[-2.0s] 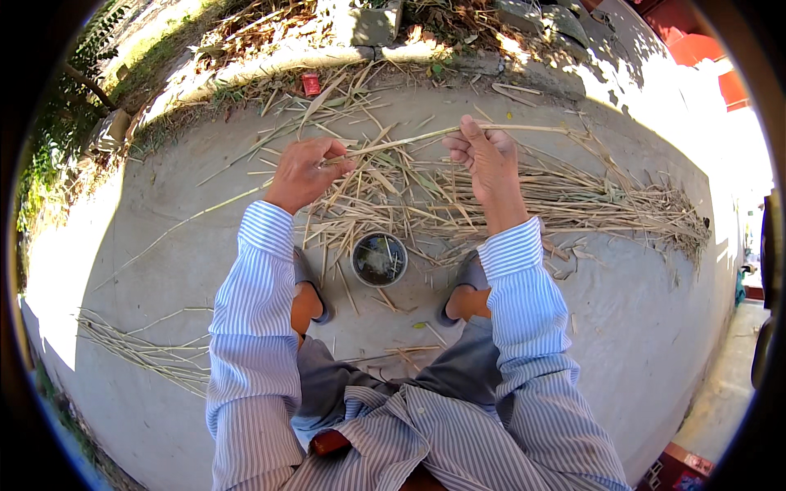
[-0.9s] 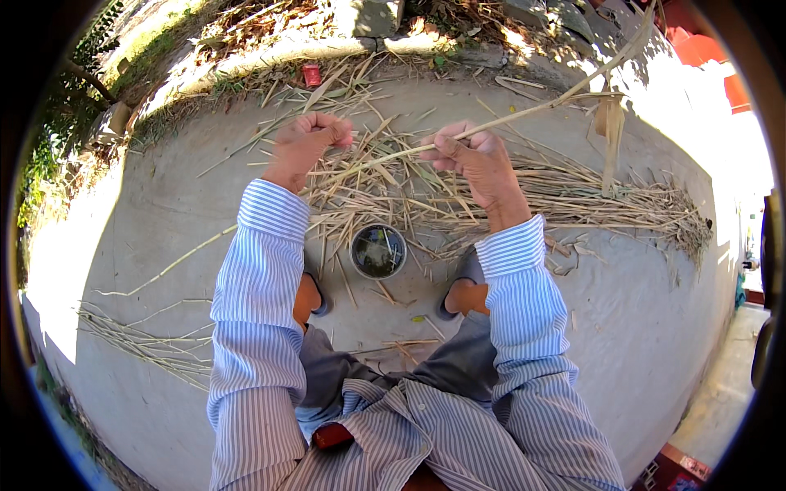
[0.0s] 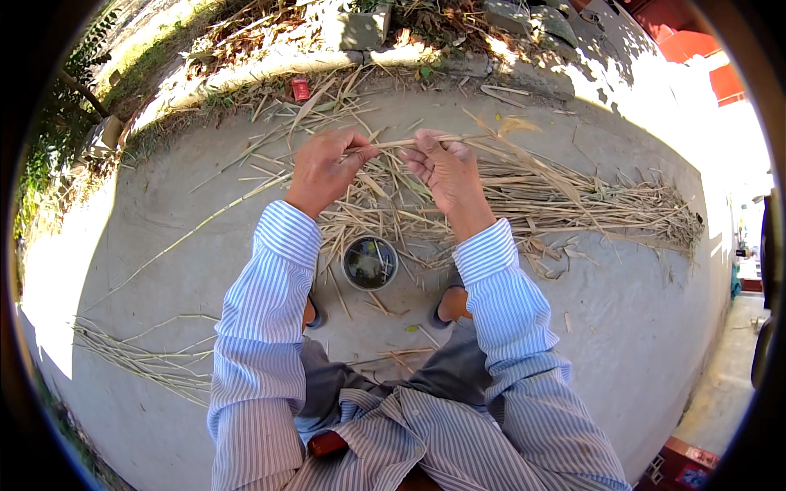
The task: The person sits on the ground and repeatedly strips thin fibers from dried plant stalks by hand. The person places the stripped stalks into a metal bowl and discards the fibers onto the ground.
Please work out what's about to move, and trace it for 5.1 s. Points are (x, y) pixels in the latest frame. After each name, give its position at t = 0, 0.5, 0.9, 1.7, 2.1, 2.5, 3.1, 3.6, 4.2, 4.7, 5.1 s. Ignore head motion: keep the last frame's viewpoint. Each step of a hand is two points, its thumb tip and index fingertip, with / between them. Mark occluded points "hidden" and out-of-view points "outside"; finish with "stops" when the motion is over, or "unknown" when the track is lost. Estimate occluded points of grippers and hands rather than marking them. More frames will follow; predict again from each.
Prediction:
thin crooked reed stalk: (383, 145) (402, 135) (396, 143) (346, 130) (337, 181) (329, 221) (305, 136) (275, 137) (254, 131) (275, 161) (325, 148)
left hand: (371, 153)/(362, 147) (373, 150)/(368, 146) (299, 119)/(289, 120) (345, 141)/(332, 134) (378, 173)/(367, 179) (288, 138)/(268, 134) (298, 148)/(288, 148) (355, 136)/(347, 124) (352, 110)/(332, 100) (364, 141)/(350, 140) (385, 143)/(382, 134)
right hand: (427, 131)/(420, 135) (445, 123)/(439, 120) (453, 126)/(445, 125) (442, 132)/(432, 134) (423, 141)/(415, 146) (421, 151)/(413, 153) (482, 128)/(472, 132) (455, 126)/(451, 126) (460, 129)/(456, 131) (448, 128)/(439, 131) (424, 131)/(409, 138)

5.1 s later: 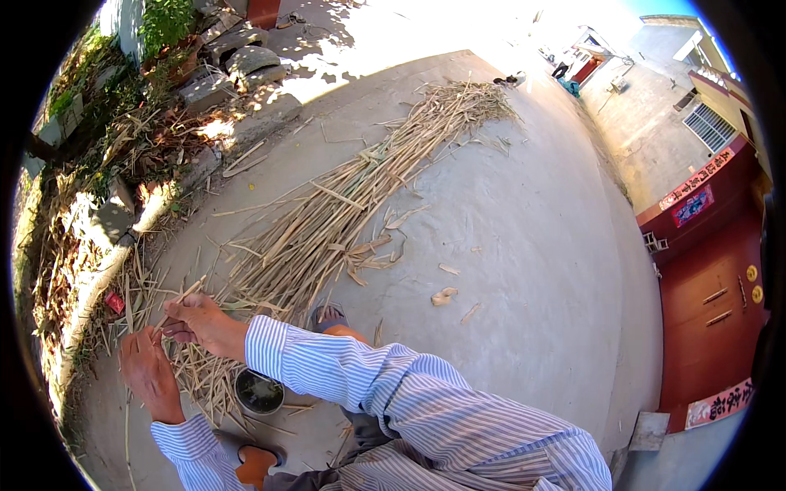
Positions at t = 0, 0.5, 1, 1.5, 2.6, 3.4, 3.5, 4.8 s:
thin crooked reed stalk: (133, 374) (124, 385) (126, 405) (114, 392) (137, 385) (169, 404) (174, 412) (162, 371)
left hand: (153, 337)/(146, 334) (87, 345)/(84, 346) (152, 337)/(142, 335) (134, 333)/(125, 338) (158, 339)/(157, 348) (162, 355)/(166, 355) (162, 357)/(167, 357) (167, 350)/(162, 351)
right hand: (167, 300)/(168, 311) (193, 268)/(192, 278) (183, 275)/(184, 281) (180, 283)/(182, 285) (169, 296)/(163, 315) (159, 306)/(158, 323) (158, 309)/(158, 326) (164, 308)/(167, 326)

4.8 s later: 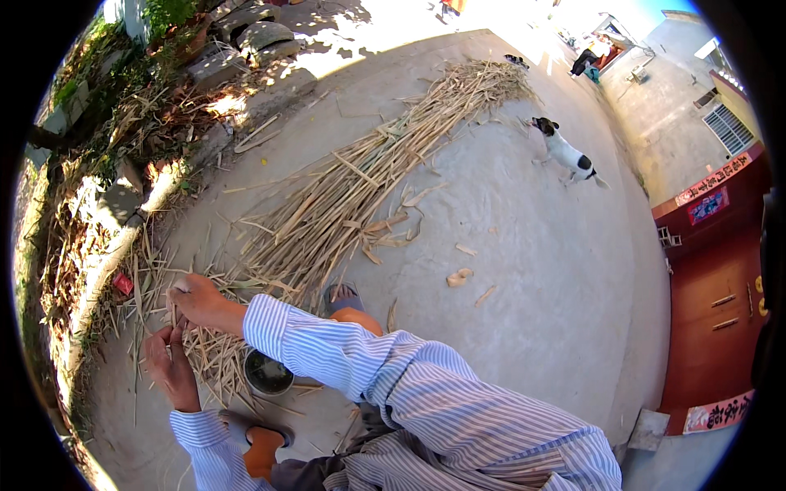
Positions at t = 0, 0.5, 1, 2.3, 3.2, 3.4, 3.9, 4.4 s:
thin crooked reed stalk: (169, 356) (166, 353) (205, 398) outside hidden hidden hidden hidden
left hand: (175, 334)/(170, 335) (163, 337)/(164, 340) (165, 349)/(159, 352) outside (177, 460)/(167, 458) (184, 350)/(172, 344) (241, 357)/(232, 346) (251, 367)/(241, 354)
right hand: (171, 290)/(174, 309) (173, 285)/(173, 302) (183, 265)/(181, 280) (194, 309)/(199, 301) (341, 283)/(342, 290) (334, 264)/(334, 268) (339, 277)/(343, 271) (338, 241)/(346, 249)

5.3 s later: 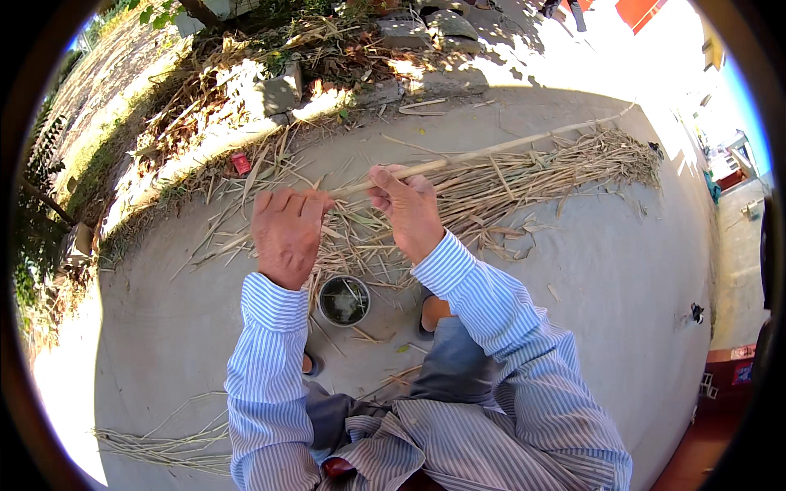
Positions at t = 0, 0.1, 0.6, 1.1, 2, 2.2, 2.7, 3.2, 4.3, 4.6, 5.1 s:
long thick reed stalk: (430, 166) (402, 164) (360, 170) (368, 171) (379, 166) (375, 170) (388, 161) (368, 164) (382, 159) (369, 160) (370, 167)
left hand: (329, 207)/(321, 199) (306, 209)/(297, 207) (284, 220)/(273, 212) (312, 207)/(301, 200) (308, 229)/(304, 222) (335, 216)/(327, 204) (229, 189)/(229, 192) (304, 202)/(300, 202) (221, 200)/(212, 208) (285, 208)/(272, 196) (230, 191)/(232, 197)
right hand: (379, 169)/(378, 173) (399, 152)/(397, 156) (438, 125)/(435, 132) (378, 153)/(374, 161) (394, 154)/(387, 148) (365, 176)/(359, 171) (368, 173)/(363, 172) (389, 148)/(384, 146) (420, 142)/(416, 135) (424, 134)/(420, 132) (432, 137)/(429, 134)

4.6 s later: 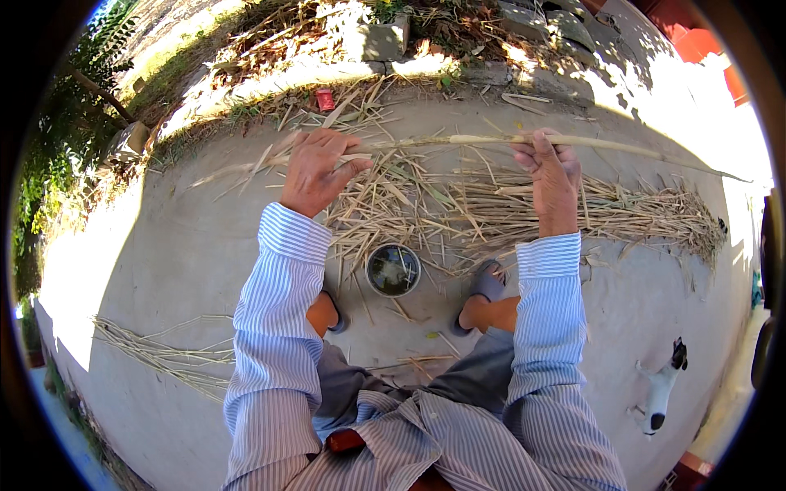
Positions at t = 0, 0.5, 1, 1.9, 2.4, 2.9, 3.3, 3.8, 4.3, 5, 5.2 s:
long thick reed stalk: (473, 140) (472, 148) (400, 157) (445, 150) (469, 145) (445, 150) (443, 155) (474, 156) (453, 155) (458, 160) (460, 160)
left hand: (367, 162)/(355, 144) (308, 126)/(309, 133) (439, 170)/(427, 145) (286, 161)/(282, 160) (351, 171)/(336, 162) (410, 170)/(400, 152) (415, 169)/(410, 155) (363, 145)/(360, 148) (398, 175)/(387, 166) (420, 176)/(407, 169) (423, 178)/(408, 172)
right hand: (541, 135)/(534, 130) (547, 141)/(543, 135) (513, 132)/(508, 131) (562, 133)/(558, 141) (515, 130)/(504, 134) (484, 140)/(476, 144) (474, 141)/(462, 146) (512, 134)/(504, 143) (470, 153)/(460, 155) (451, 167)/(440, 161) (451, 167)/(441, 160)

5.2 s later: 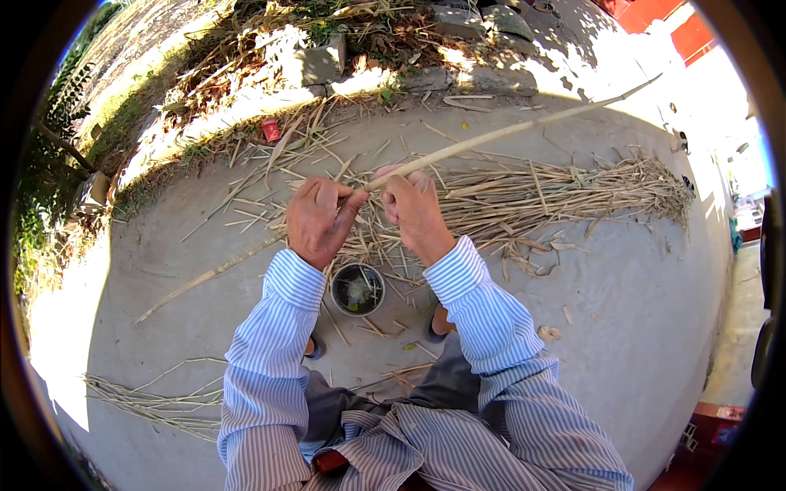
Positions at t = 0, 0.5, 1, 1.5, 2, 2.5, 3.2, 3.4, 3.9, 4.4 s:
long thick reed stalk: (395, 173) (374, 168) (371, 165) (360, 164) (346, 174) (339, 176) (365, 167) (370, 173) (388, 180) (380, 175)
left hand: (362, 197)/(345, 194) (346, 194)/(333, 205) (328, 190)/(322, 212) (315, 209)/(306, 220) (316, 194)/(307, 187) (326, 192)/(313, 184) (300, 209)/(290, 204) (323, 209)/(317, 206) (276, 163)/(277, 170) (324, 215)/(322, 210)
right hand: (388, 182)/(378, 177) (383, 170)/(372, 166) (376, 170)/(364, 170) (389, 142)/(384, 127) (411, 131)/(403, 141) (372, 150)/(371, 161) (443, 127)/(437, 135) (417, 141)/(412, 146) (428, 151)/(421, 149) (449, 137)/(442, 135)

